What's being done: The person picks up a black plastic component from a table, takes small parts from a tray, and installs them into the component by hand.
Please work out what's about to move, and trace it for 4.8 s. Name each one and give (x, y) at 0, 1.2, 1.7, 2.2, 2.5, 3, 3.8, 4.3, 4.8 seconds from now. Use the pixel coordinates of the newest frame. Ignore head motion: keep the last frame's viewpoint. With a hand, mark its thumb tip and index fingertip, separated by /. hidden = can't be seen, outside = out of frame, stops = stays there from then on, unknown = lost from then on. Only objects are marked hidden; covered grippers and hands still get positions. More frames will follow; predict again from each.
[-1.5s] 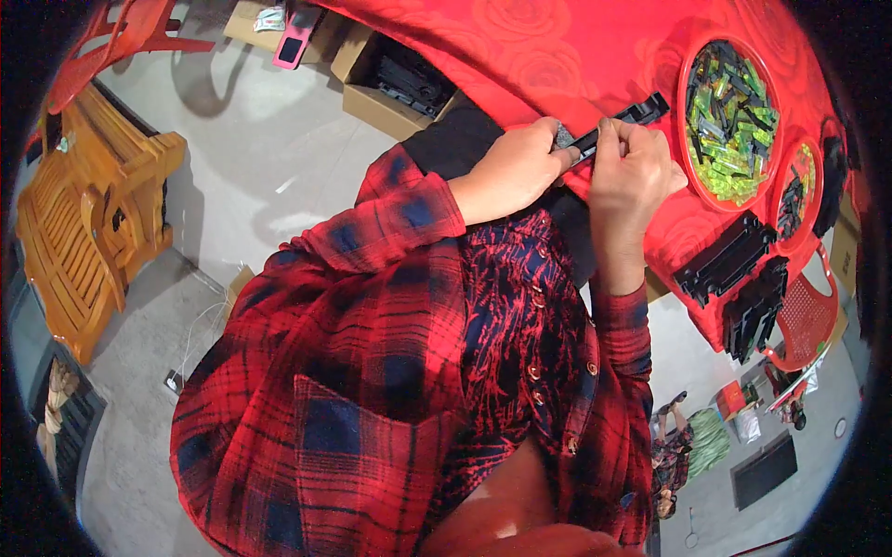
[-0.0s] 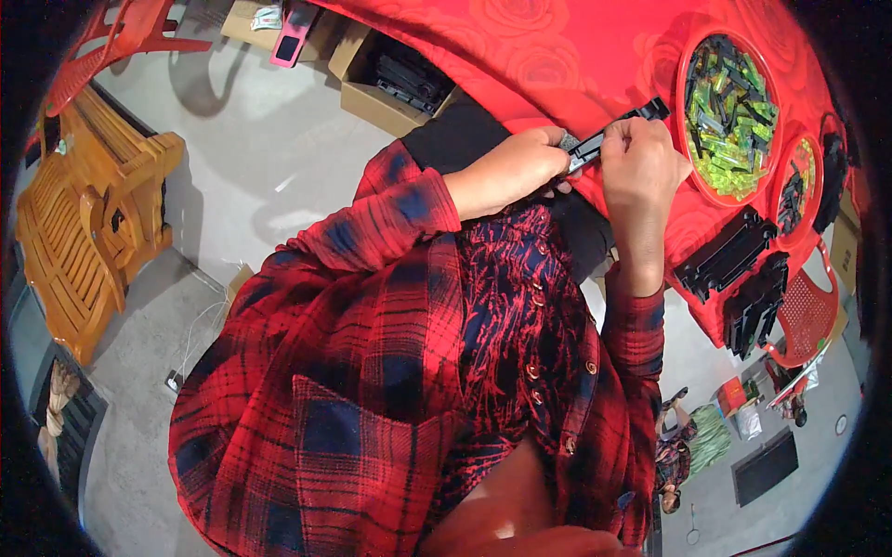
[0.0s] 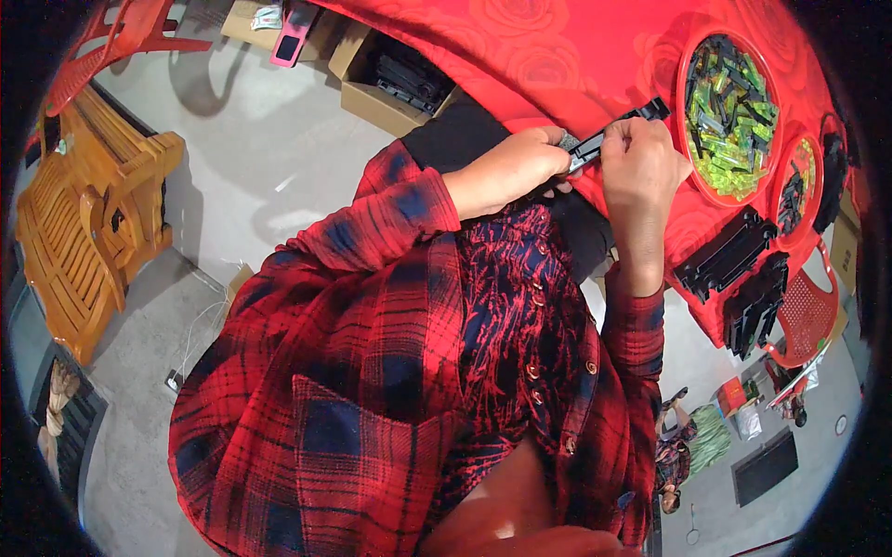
right hand: (615, 129)/(618, 134) (616, 133)/(618, 136) (619, 125)/(626, 130) (633, 127)/(639, 133) (630, 132)/(633, 138) (621, 137)/(622, 141) (628, 154)/(633, 143) (585, 188)/(599, 159) (586, 186)/(591, 184)

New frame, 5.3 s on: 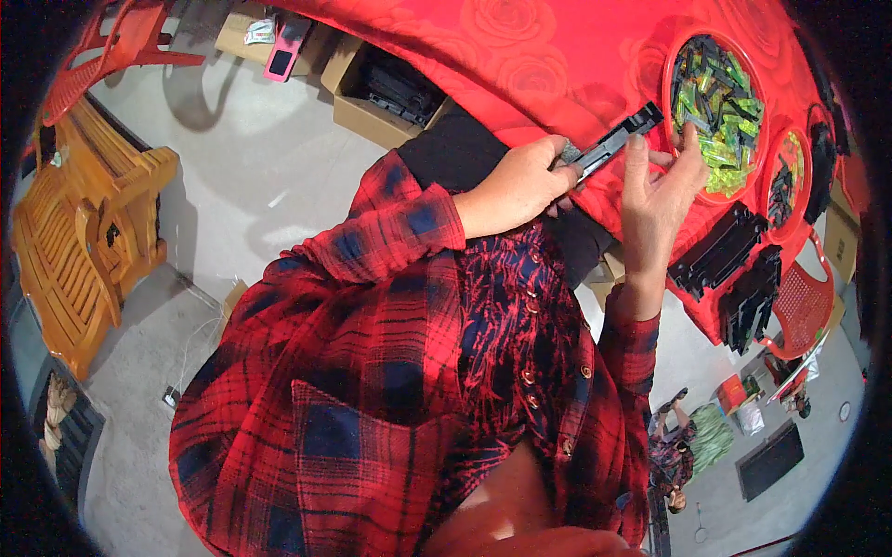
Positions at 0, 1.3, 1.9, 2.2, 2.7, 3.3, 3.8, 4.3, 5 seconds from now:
long black plastic component: (599, 153) (598, 175) (604, 150) (598, 150) (600, 153) (580, 123) (587, 136) (585, 155) (583, 167)
left hand: (579, 170)/(575, 176) (571, 221)/(591, 211) (567, 182)/(568, 173) (569, 178)/(567, 170) (566, 181)/(564, 172) (562, 145)/(549, 152) (573, 156)/(557, 153) (562, 182)/(568, 153) (558, 179)/(567, 154)
right hand: (633, 144)/(684, 125) (604, 172)/(625, 141) (591, 165)/(644, 138) (603, 167)/(625, 145) (598, 168)/(606, 158) (625, 167)/(625, 155) (613, 182)/(615, 152) (614, 170)/(610, 157) (613, 161)/(609, 155)

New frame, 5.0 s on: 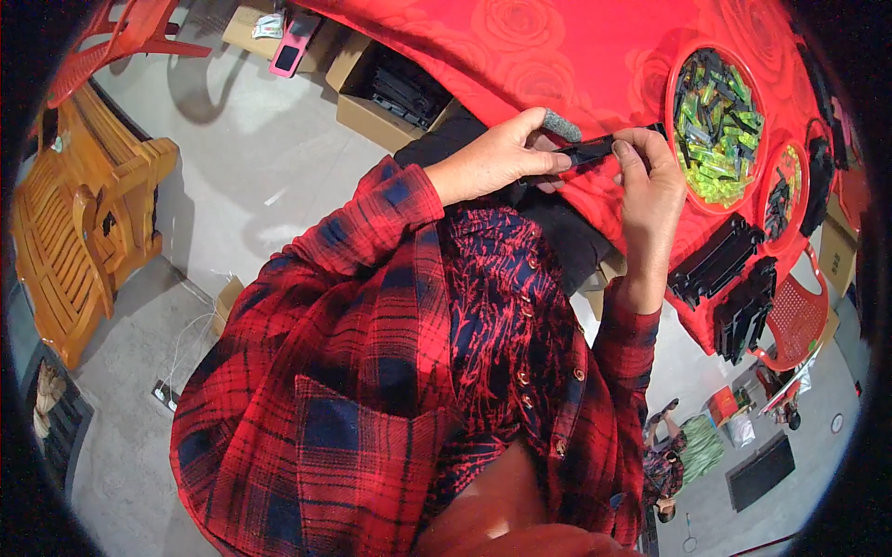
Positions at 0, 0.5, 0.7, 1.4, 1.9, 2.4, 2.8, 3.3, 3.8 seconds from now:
left hand: (567, 162)/(575, 141) (565, 156)/(575, 139) (562, 154)/(572, 140) (567, 157)/(574, 140) (565, 159)/(556, 139) (574, 162)/(553, 138) (570, 167)/(562, 157) (566, 171)/(569, 159) (569, 179)/(563, 170)
right hand: (619, 146)/(616, 141) (614, 139)/(620, 132) (611, 136)/(619, 127) (608, 135)/(611, 122) (616, 144)/(625, 125) (629, 146)/(639, 130) (631, 177)/(655, 172) (597, 159)/(600, 149) (586, 162)/(597, 165)

